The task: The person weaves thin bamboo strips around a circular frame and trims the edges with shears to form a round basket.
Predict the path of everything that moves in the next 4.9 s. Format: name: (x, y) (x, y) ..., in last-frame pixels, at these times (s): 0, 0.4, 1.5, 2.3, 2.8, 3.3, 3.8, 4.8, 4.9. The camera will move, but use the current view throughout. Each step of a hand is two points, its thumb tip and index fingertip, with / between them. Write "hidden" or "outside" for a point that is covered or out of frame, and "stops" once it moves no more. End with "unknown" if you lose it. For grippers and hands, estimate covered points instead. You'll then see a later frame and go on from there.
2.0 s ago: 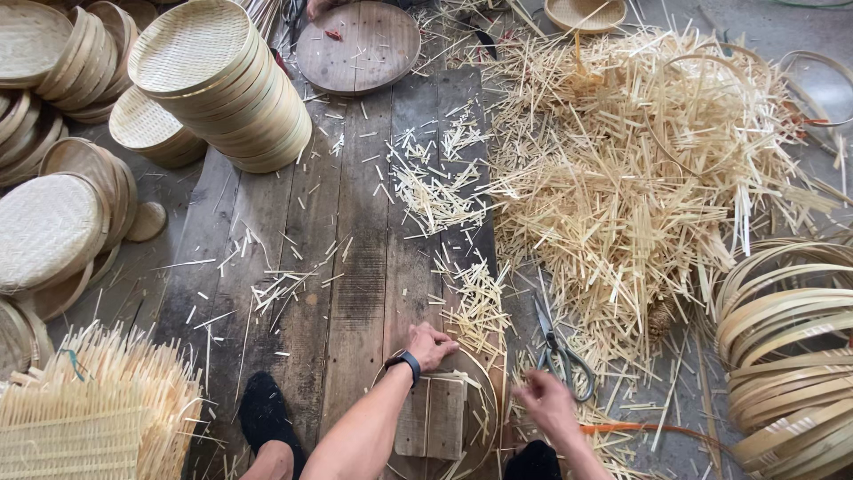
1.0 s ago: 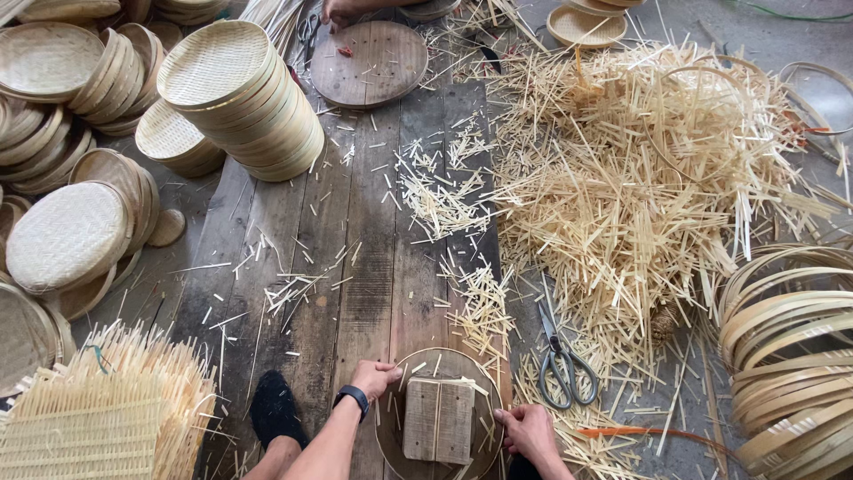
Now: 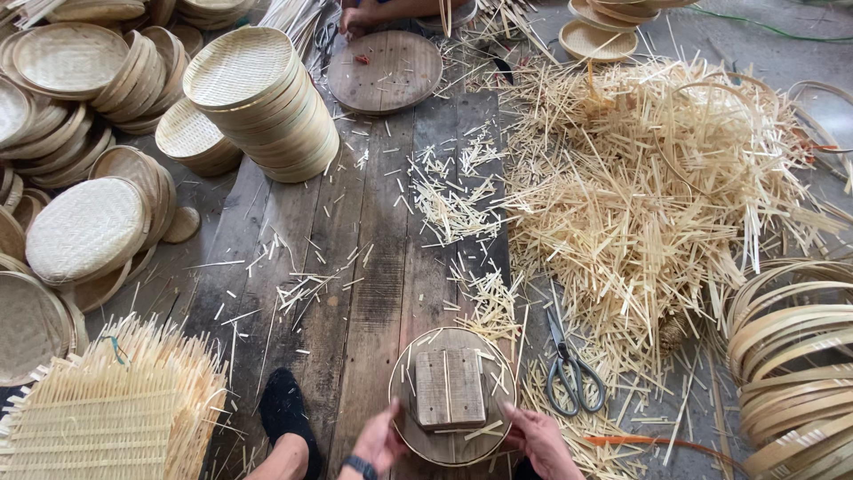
round wooden mold with block handle: (452, 395) (447, 394) (485, 360) (485, 366) (479, 366) (468, 371) (460, 372) (533, 384) (538, 386)
round woven bamboo basket: (452, 397) (448, 396) (471, 330) (481, 332) (472, 332) (461, 333) (453, 330) (402, 389) (403, 390)
left hand: (393, 399)/(397, 410) (421, 430)/(421, 429) (451, 347)/(448, 333) (463, 344)/(461, 332) (449, 337)/(450, 325) (444, 330)/(441, 329) (432, 330)/(431, 332) (351, 402)/(355, 395) (352, 410)/(356, 404)
right hand: (512, 408)/(505, 416) (495, 423)/(492, 431) (477, 371)/(497, 367) (470, 386)/(496, 369) (462, 386)/(491, 372) (445, 400)/(497, 375) (438, 401)/(486, 370) (553, 402)/(533, 382) (559, 404)/(536, 385)

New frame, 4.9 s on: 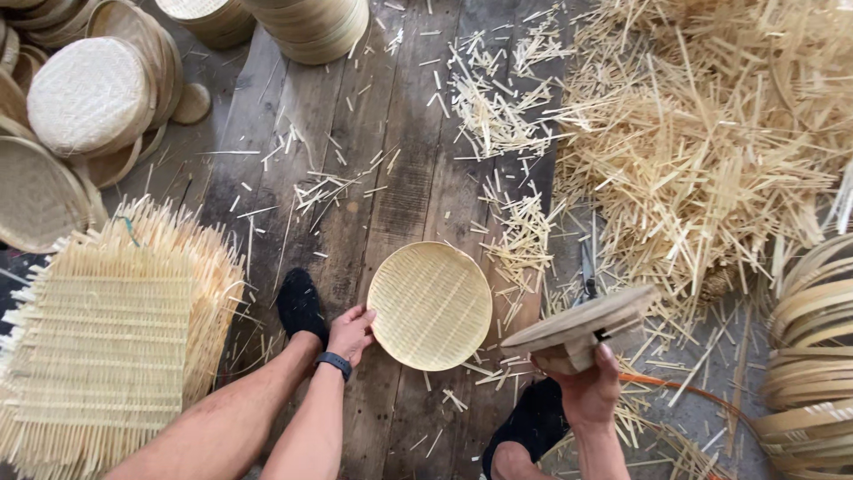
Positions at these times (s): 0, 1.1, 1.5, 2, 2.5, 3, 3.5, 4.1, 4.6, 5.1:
round wooden mold with block handle: (580, 327) (510, 319) (479, 311) (467, 306) (461, 306) hidden hidden hidden hidden hidden
round woven bamboo basket: (429, 305) (441, 37) stops
square woven bamboo mat: (101, 347) (101, 347) (101, 347) (101, 347) (337, 323) (488, 308) (467, 300) (461, 295) (464, 285) (472, 282)
left hand: (374, 313)/(377, 307) (462, 297)/(466, 303) (355, 292)/(350, 262) (317, 352)/(320, 334) (335, 259)/(344, 239) (410, 350)/(439, 339) (404, 302)/(367, 277) (398, 302)/(393, 297) (449, 361)/(470, 287) (460, 359)/(481, 302)
right hand: (603, 351)/(576, 324) (564, 339)/(538, 321) (524, 332)/(510, 344) (500, 352)/(490, 373) (508, 353)/(503, 369) (589, 321)/(549, 314) (532, 328)/(533, 321) (526, 324)/(534, 323) (527, 312)/(532, 309) (770, 338)/(785, 334)

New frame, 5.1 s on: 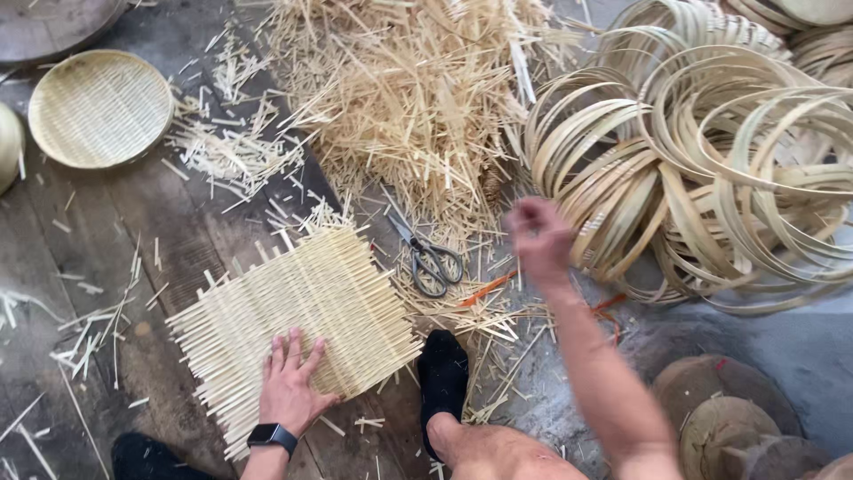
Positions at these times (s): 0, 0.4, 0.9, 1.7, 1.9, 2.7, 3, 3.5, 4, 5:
thin bamboo hoop: hidden (818, 173) (361, 212) (385, 449) (384, 438) (310, 368) (279, 322) (312, 331) (311, 328) (323, 333)
left hand: (340, 399)/(323, 338) (340, 400)/(321, 338) (402, 319)/(386, 270) (238, 332)/(264, 393) (229, 333)/(265, 384) (182, 330)/(191, 356) (164, 343)/(186, 350) (251, 365)/(239, 361) (247, 359)/(242, 361) (274, 305)/(255, 294)
right hand: (512, 220)/(517, 210) (781, 199)/(791, 193) (411, 278)/(411, 278) (283, 384)/(285, 373) (274, 370)/(277, 364) (350, 269)/(356, 297) (356, 281)/(353, 282) (365, 295)/(370, 286) (366, 295)/(369, 285) (334, 375)/(319, 309)

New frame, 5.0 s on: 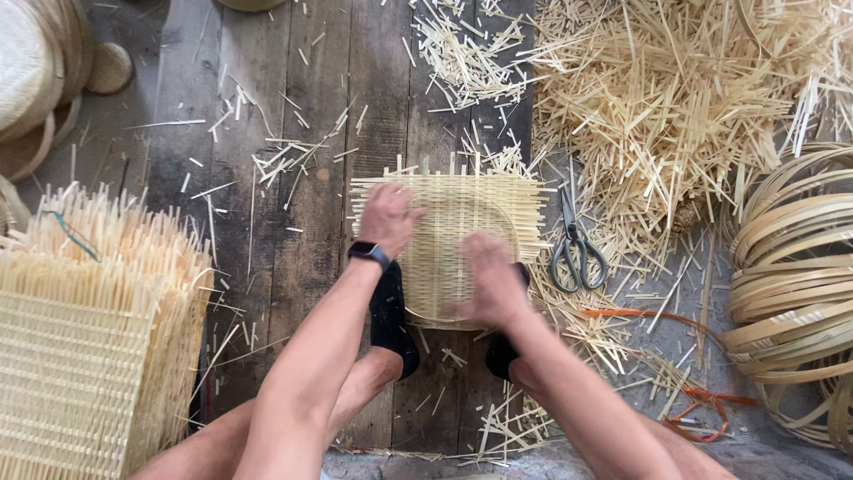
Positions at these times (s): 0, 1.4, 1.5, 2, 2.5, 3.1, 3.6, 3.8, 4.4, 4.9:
round wooden mold with block handle: hidden hidden hidden hidden hidden hidden hidden hidden (441, 297) (451, 273)
square woven bamboo mat: (449, 247) (454, 255) (454, 253) (447, 260) (450, 265) (447, 268) (445, 255) (462, 230) (441, 300) (449, 282)
thin bamboo hoop: (450, 261) (451, 265) (450, 263) (444, 267) (450, 271) (449, 272) (444, 255) (465, 232) (444, 297) (452, 277)
dark-handled metal shears: (572, 243) (572, 243) (572, 243) (572, 243) (572, 243) (572, 243) (572, 243) (572, 243) (559, 254) (578, 300)
left hand: (425, 212)/(413, 193) (455, 185)/(443, 195) (456, 185)/(443, 197) (452, 186)/(441, 198) (395, 220)/(390, 221) (390, 213)/(385, 229) (415, 214)/(384, 206) (454, 220)/(416, 193) (377, 331)/(385, 334) (471, 317)/(472, 252)
right hand: (449, 306)/(466, 242) (475, 193)/(474, 191) (486, 190)/(491, 190) (495, 192)/(494, 212) (404, 199)/(432, 203) (399, 198)/(428, 200) (543, 216)/(554, 202) (675, 279)/(686, 283) (555, 290)/(579, 268) (559, 312)/(575, 322)

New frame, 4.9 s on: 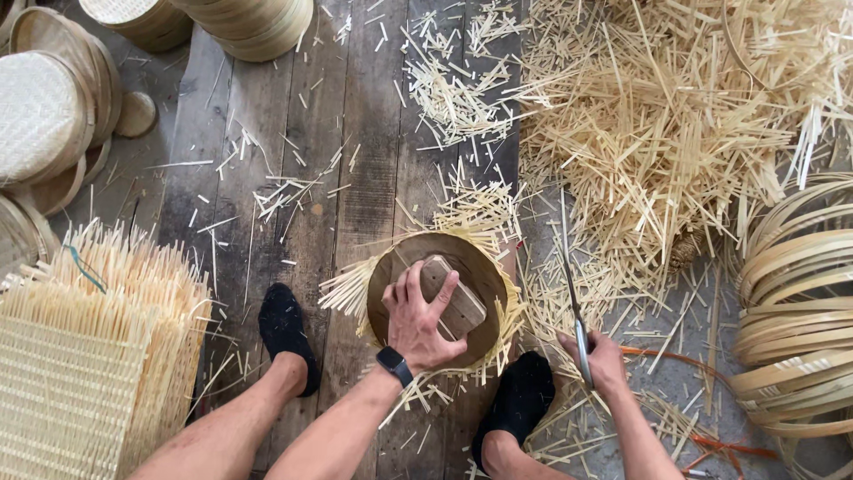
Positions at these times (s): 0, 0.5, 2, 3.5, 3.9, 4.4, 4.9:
round wooden mold with block handle: (439, 296) (448, 305) (449, 309) (451, 303) (453, 306) (450, 311) (447, 314)
thin bamboo hoop: (439, 300) (446, 307) (449, 310) (451, 306) (452, 309) (449, 314) (447, 317)
dark-handled metal shears: (578, 327) (533, 299) (527, 292) (529, 302) (538, 303) (532, 300) (529, 296)
left hand: (459, 340)/(454, 275) (475, 346)/(434, 268) (476, 340)/(440, 266) (489, 306)/(429, 267) (488, 322)/(440, 268) (484, 331)/(441, 266) (469, 349)/(463, 279)
right hand: (560, 339)/(579, 350) (538, 324)/(561, 303) (539, 305)/(553, 289) (537, 328)/(564, 314) (545, 324)/(572, 311) (546, 317)/(560, 303) (542, 304)/(555, 287)

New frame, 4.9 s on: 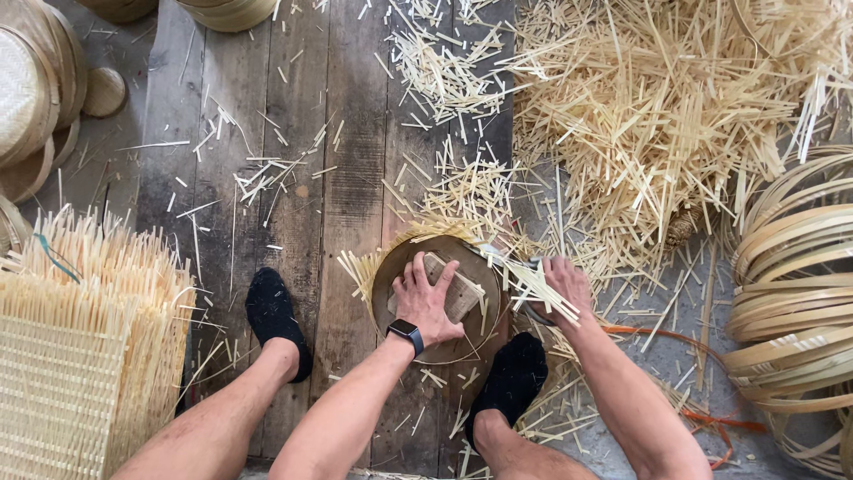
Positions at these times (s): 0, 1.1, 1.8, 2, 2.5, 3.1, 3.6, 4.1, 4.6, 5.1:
dark-handled metal shears: (520, 276) (519, 270) (514, 260) (523, 270) (528, 272) (509, 262) (618, 241) (615, 270) stops
bunch of trimmed bamboo ends: (530, 283) (536, 309) (530, 308) (533, 305) (531, 294) (518, 274) (616, 230) hidden hidden hidden
left hand: (459, 330)/(453, 260) (466, 324)/(438, 257) (447, 339)/(467, 271) (470, 297)/(421, 241) (472, 315)/(446, 253) (456, 341)/(473, 277) (462, 325)/(467, 259) (474, 249)/(465, 245) (439, 237)/(427, 226) (389, 268)/(382, 267)
right hand: (534, 283)/(547, 266) (541, 281)/(544, 277) (533, 271)/(534, 263) (540, 279)/(548, 277) (531, 285)/(550, 271) (527, 288)/(538, 264) (608, 261)/(615, 272) (501, 293)/(505, 290) (502, 299)/(513, 301) (500, 302)/(509, 308)

